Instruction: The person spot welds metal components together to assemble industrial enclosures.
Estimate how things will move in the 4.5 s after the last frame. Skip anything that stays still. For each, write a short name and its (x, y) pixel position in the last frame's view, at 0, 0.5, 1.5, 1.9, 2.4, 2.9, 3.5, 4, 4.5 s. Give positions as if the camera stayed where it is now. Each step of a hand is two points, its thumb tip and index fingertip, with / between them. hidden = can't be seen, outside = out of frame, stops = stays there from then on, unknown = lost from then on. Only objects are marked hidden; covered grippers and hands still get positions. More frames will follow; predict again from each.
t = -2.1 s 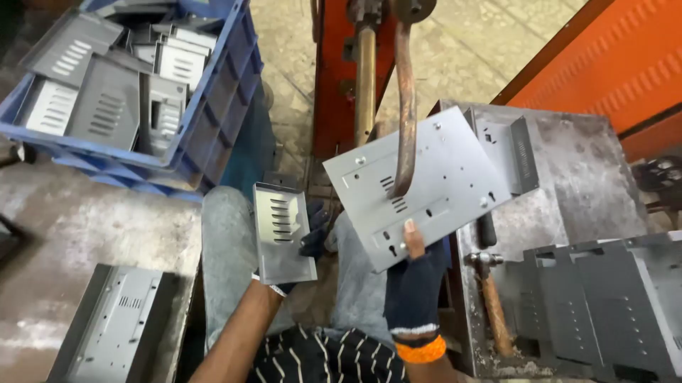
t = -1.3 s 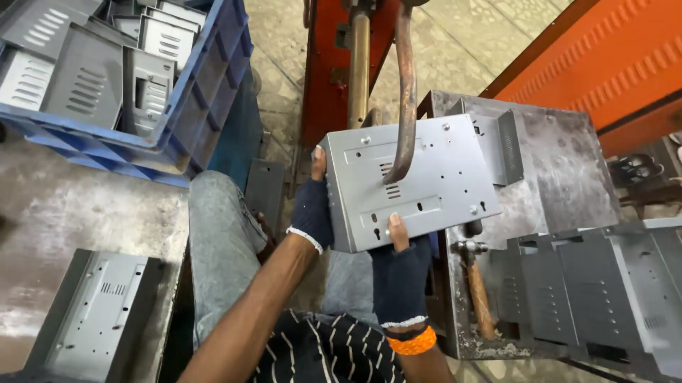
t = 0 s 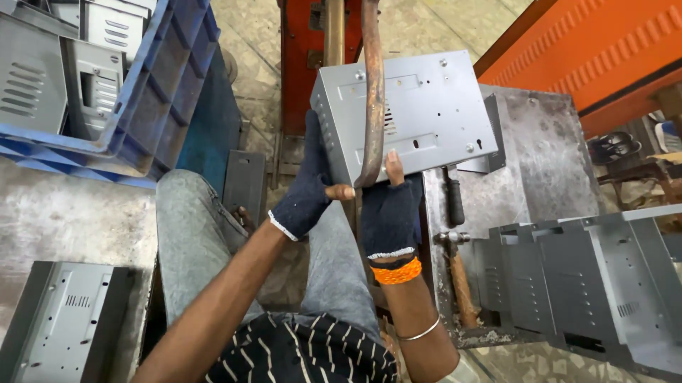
grey sheet-metal enclosure chassis: (407, 117) (414, 116) (416, 142) (410, 138) (407, 127) (396, 119) (366, 106) (350, 97) (364, 220)
louvered metal side panel: (331, 130) (335, 140) (379, 214) (380, 212) (405, 204) (391, 198) (342, 184) (318, 171) (338, 189)
left hand: (358, 200)/(312, 110) (325, 178)/(336, 127) (336, 166)/(352, 164) (335, 171)/(352, 164) (376, 198)/(360, 150) (346, 188)/(329, 147) (300, 178)/(294, 137) (281, 160)/(274, 126) (342, 170)/(325, 135)
right hand: (395, 161)/(382, 146) (403, 165)/(397, 147) (439, 175)/(431, 162) (439, 170)/(429, 157) (450, 141)/(431, 131) (437, 137)/(420, 126) (408, 140)/(394, 122) (398, 133)/(386, 119) (407, 182)/(412, 173)

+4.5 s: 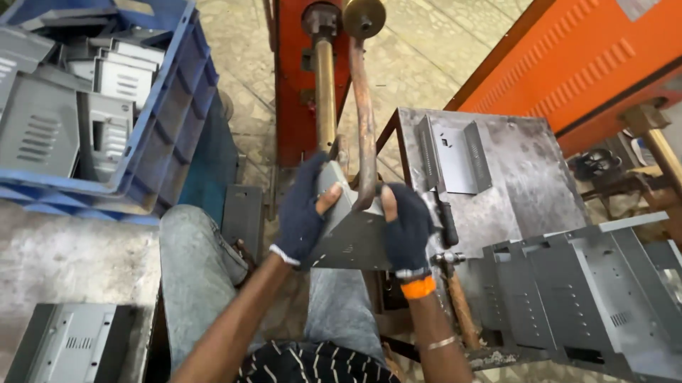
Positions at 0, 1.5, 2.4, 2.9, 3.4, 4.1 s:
grey sheet-metal enclosure chassis: (357, 229) (400, 178) (378, 275) (390, 257) (401, 254) (318, 243)
louvered metal side panel: (330, 202) (332, 190) (380, 235) (385, 219) (391, 214) (387, 244)
wooden-handled ball-peen hammer: (459, 296) hidden hidden (451, 292) (375, 327) (462, 259)
left hand: (332, 184)/(314, 154) (335, 189)/(335, 160) (320, 242)/(322, 244) (326, 225)/(329, 243) (330, 228)/(332, 248) (331, 202)/(314, 225)
right hand: (392, 190)/(396, 181) (373, 169)/(378, 173) (431, 250)/(438, 237) (440, 270)/(443, 262) (352, 312)/(366, 308) (447, 250)/(448, 235)

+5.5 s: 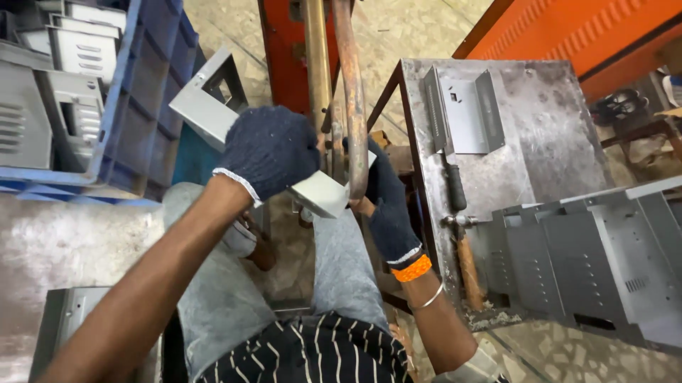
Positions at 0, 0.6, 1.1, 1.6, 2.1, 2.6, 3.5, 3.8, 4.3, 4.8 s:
grey sheet-metal enclosure chassis: (266, 149) (265, 147) (240, 181) (517, 319) outside hidden hidden hidden hidden hidden
louvered metal side panel: (360, 176) (356, 161) (353, 183) outside hidden hidden hidden hidden hidden hidden
grey sheet-metal enclosure chassis: (80, 324) (80, 324) (80, 324) (66, 336) (51, 348) (35, 360) (228, 226) (251, 189) (136, 104) (65, 144)
metal panel with rectangular cutout: (75, 117) (75, 117) (75, 117) (75, 117) (75, 117) (75, 117) (75, 117) (77, 91) outside (14, 260)
left hand: (319, 146)/(302, 149) (314, 127)/(300, 128) (314, 144)/(296, 147) outside (430, 334)/(473, 311) (133, 281)/(111, 267) (45, 135)/(22, 100) (63, 68)/(81, 54) outside (19, 262)/(35, 265)
right hand: (346, 199)/(363, 139) (372, 162)/(383, 129) (398, 159)/(357, 151) outside (627, 240)/(678, 250) (311, 249)/(308, 242) (279, 250)/(268, 220) (285, 231)/(304, 205) (170, 165)/(210, 150) (97, 172)/(132, 144)

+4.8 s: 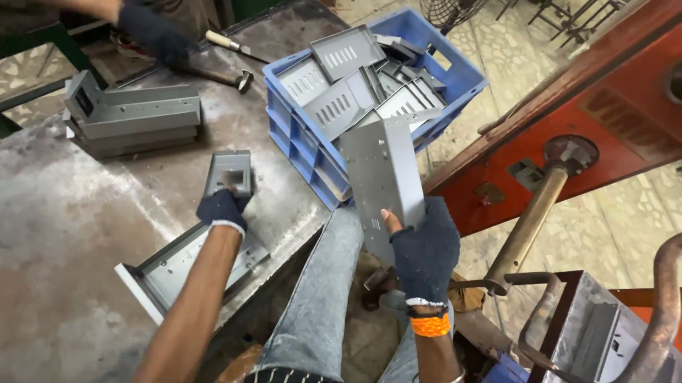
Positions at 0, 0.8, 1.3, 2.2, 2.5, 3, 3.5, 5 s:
grey sheet-metal enclosure chassis: (384, 186) (408, 222) (472, 288) outside outside outside outside outside
metal panel with rectangular cutout: (229, 179) (246, 141) stops
louvered metal side panel: (336, 106) (340, 109) (366, 128) (405, 289) (441, 328) (451, 326) (490, 324) outside
left hand: (229, 182)/(230, 189) (335, 99)/(323, 91) (354, 148)/(362, 124) (406, 281)/(417, 306) (447, 301)/(440, 333) (464, 305)/(465, 319) outside/(485, 291) (505, 327)/(523, 307)
right hand: (382, 213)/(412, 214) (398, 267)/(429, 263) unknown

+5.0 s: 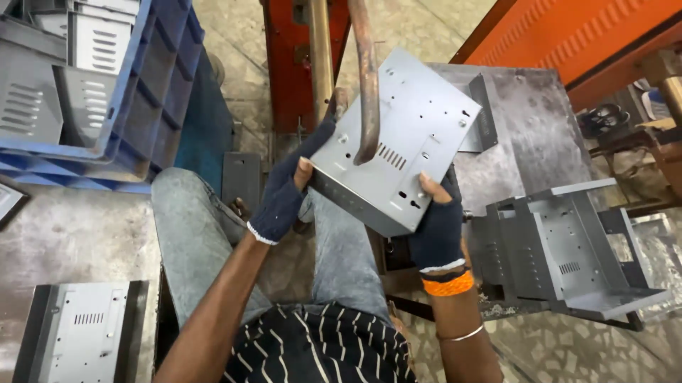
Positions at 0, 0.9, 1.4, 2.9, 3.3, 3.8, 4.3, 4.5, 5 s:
wooden-handled ball-peen hammer: (467, 254) (467, 254) (467, 254) (467, 254) (467, 254) (467, 254) (467, 254) (467, 254) (458, 237)
grey sheet-metal enclosure chassis: (396, 138) (406, 118) (390, 102) (361, 115) (349, 92) (388, 147) (391, 178) (405, 171) (383, 188)
louvered metal side panel: (357, 204) (381, 198) (395, 179) (343, 189) (314, 165) (334, 183) (334, 167) (337, 170) (332, 200)
left hand: (307, 154)/(323, 127) (326, 165)/(340, 156) (370, 182)/(355, 134) (307, 178)/(294, 139) (284, 151)/(275, 125) (332, 161)/(305, 137) (344, 155)/(337, 124) (348, 172)/(343, 132) (335, 163)/(327, 170)
right hand: (426, 178)/(416, 156) (429, 148)/(420, 129) (434, 111)/(419, 100) (404, 131)/(389, 121) (393, 130)/(385, 114) (406, 175)/(397, 164) (379, 137)/(386, 152) (400, 140)/(408, 154) (450, 238)/(462, 238)

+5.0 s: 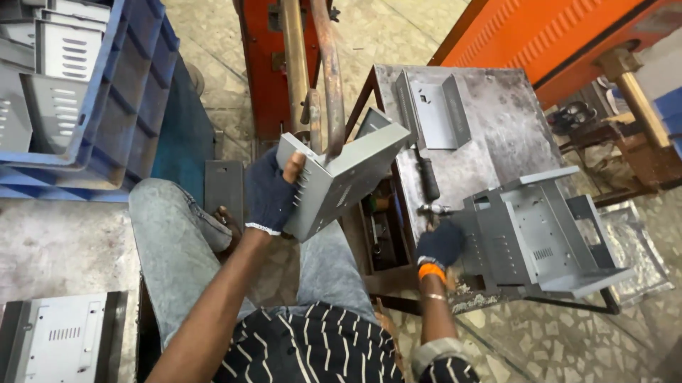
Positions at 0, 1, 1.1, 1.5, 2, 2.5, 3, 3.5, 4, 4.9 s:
wooden-handled ball-peen hammer: (435, 226) (369, 255) (379, 271) (371, 294) (414, 227) (464, 253) (464, 253) hidden hidden hidden
grey sheet-metal enclosure chassis: (352, 176) (365, 179) (364, 183) (365, 185) (357, 165) (355, 166) (370, 182) (386, 162) (384, 153) (392, 153)
louvered metal side panel: (302, 189) (303, 193) (302, 195) (303, 195) (293, 173) (287, 169) (306, 163) (314, 154) stops
left hand: (301, 151)/(296, 159) (283, 182)/(301, 195) (282, 185)/(304, 183) (285, 182)/(308, 192) (276, 160)/(288, 169) (273, 152)/(278, 162) (314, 155)/(300, 107) (322, 156)/(313, 101) (320, 159)/(310, 103) (325, 163)/(312, 104)
right hand: (428, 228)/(439, 226) (363, 261)/(371, 244) (371, 276)/(379, 259) (358, 292)/(367, 281) (404, 227)/(414, 209) (424, 180)/(436, 165) (347, 134)/(358, 158) (355, 129)/(367, 148) (350, 127)/(363, 149) (352, 130)/(365, 154)

